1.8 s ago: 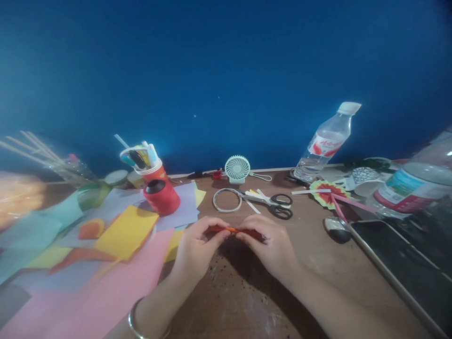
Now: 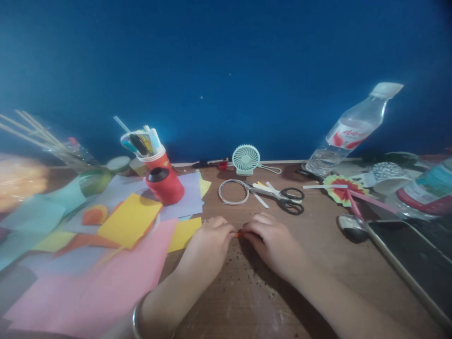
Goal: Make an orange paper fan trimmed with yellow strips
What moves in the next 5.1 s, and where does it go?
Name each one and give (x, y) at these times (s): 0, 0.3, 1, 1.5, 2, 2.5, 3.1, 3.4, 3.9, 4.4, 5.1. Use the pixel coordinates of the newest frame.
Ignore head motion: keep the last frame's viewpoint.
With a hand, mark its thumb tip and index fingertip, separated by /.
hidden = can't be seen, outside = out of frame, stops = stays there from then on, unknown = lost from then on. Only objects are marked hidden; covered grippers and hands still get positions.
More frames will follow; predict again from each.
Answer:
left hand: (232, 233)/(234, 240) (227, 231)/(234, 238) (231, 234)/(234, 236) (240, 228)/(233, 220) (239, 226)/(234, 217) (240, 226)/(236, 219) (240, 228)/(236, 217) (240, 228)/(235, 217) (240, 223)/(233, 216) (235, 220)/(229, 213) (227, 214)/(228, 215)

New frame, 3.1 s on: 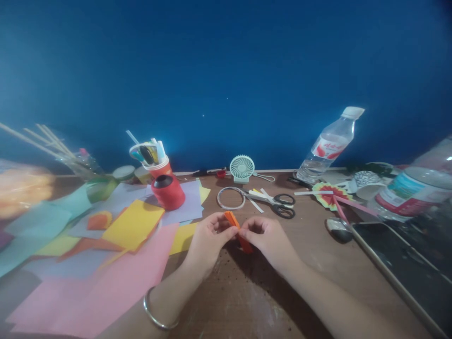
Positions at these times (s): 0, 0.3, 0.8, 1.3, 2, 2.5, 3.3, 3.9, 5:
orange pleated paper: (239, 232) (239, 231) (237, 230) (235, 228) (235, 228) (240, 235) (242, 247) (241, 246) (239, 245)
left hand: (238, 228)/(234, 220) (238, 228)/(233, 220) (238, 224)/(231, 218) (233, 221)/(227, 216) (226, 216)/(226, 217) (235, 221)/(232, 219) (242, 229)/(235, 226) (243, 230)/(237, 226) (247, 236)/(241, 231)
right hand: (240, 231)/(243, 235) (239, 231)/(242, 235) (240, 232)/(241, 233) (239, 232)/(236, 234) (238, 235)/(242, 238) (242, 227)/(240, 226) (243, 227)/(246, 231) (242, 230)/(247, 234) (244, 228)/(245, 224)

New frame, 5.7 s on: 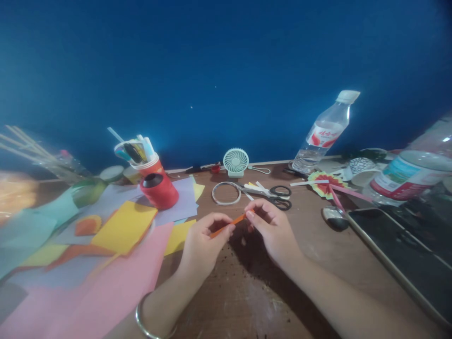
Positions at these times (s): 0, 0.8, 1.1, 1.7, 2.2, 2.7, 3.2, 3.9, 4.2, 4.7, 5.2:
orange pleated paper: (230, 225) (232, 219) (231, 218) (232, 212) (228, 220) (232, 230) (227, 226) (215, 229) (226, 236) (229, 226) (231, 225)
left hand: (233, 228)/(232, 225) (223, 221)/(223, 220) (222, 220)/(221, 215) (214, 217)/(216, 213) (221, 225)/(222, 211) (224, 231)/(227, 232) (204, 231)/(212, 231) (217, 229)/(214, 213) (228, 234)/(229, 222) (217, 218)/(219, 211) (215, 222)/(217, 213)
right hand: (247, 212)/(248, 213) (243, 219)/(246, 220) (249, 207)/(247, 201) (249, 207)/(247, 210) (239, 221)/(236, 222) (236, 226)/(238, 233) (248, 225)/(248, 231) (224, 252)/(223, 236) (228, 233)/(226, 228) (239, 225)/(242, 223) (248, 222)/(251, 222)

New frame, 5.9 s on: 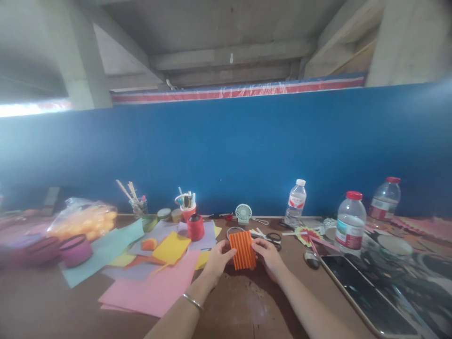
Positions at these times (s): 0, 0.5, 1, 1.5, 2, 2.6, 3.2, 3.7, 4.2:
orange pleated paper: (242, 250) (242, 249) (241, 252) (237, 259) (237, 263) (240, 267) (244, 266) stops
left hand: (238, 249)/(236, 245) (231, 244)/(233, 246) (230, 247)/(228, 242) (253, 283)/(253, 257) (253, 290)/(256, 263) (224, 275)/(221, 260) unknown
right hand: (252, 244)/(254, 249) (254, 241)/(256, 249) (251, 245)/(254, 252) (244, 257)/(237, 246) (231, 266)/(232, 244) (233, 275)/(232, 252) (245, 251)/(243, 236) stops

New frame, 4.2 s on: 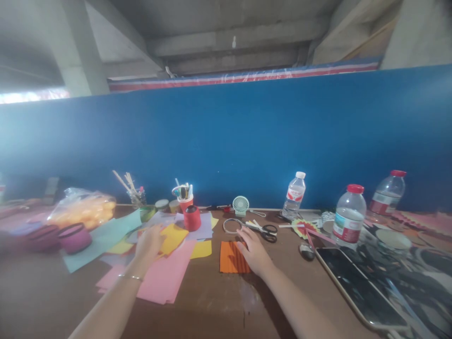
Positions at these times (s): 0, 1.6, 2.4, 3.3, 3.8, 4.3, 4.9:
orange pleated paper: (234, 257) (234, 257) (234, 257) (234, 257) (234, 257) (225, 241) (215, 235)
small yellow paper rectangle: (201, 249) (232, 253) (146, 235) stops
yellow square paper sheet: (170, 238) (170, 238) (172, 238) (224, 232) (238, 242) (251, 244) (236, 246)
right hand: (240, 242)/(238, 231) (235, 240)/(237, 240) (243, 234)/(243, 237) (237, 238)/(236, 231) (248, 230)/(245, 233) (253, 228)/(249, 231) (250, 232)/(249, 231)

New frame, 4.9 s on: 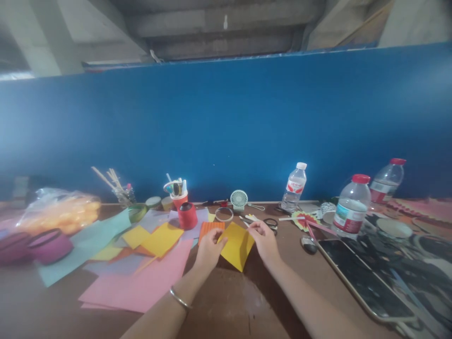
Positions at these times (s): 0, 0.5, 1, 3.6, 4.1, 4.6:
yellow square paper sheet: (237, 245) (238, 263) (241, 268) (244, 277) (245, 280) (239, 276)
left hand: (227, 239)/(227, 235) (230, 251)/(235, 247) (225, 261)/(232, 262) unknown
right hand: (250, 229)/(249, 228) (247, 248)/(243, 249) (248, 254)/(242, 259) (244, 266)/(234, 262) (241, 270)/(230, 263) (239, 266)/(230, 262)

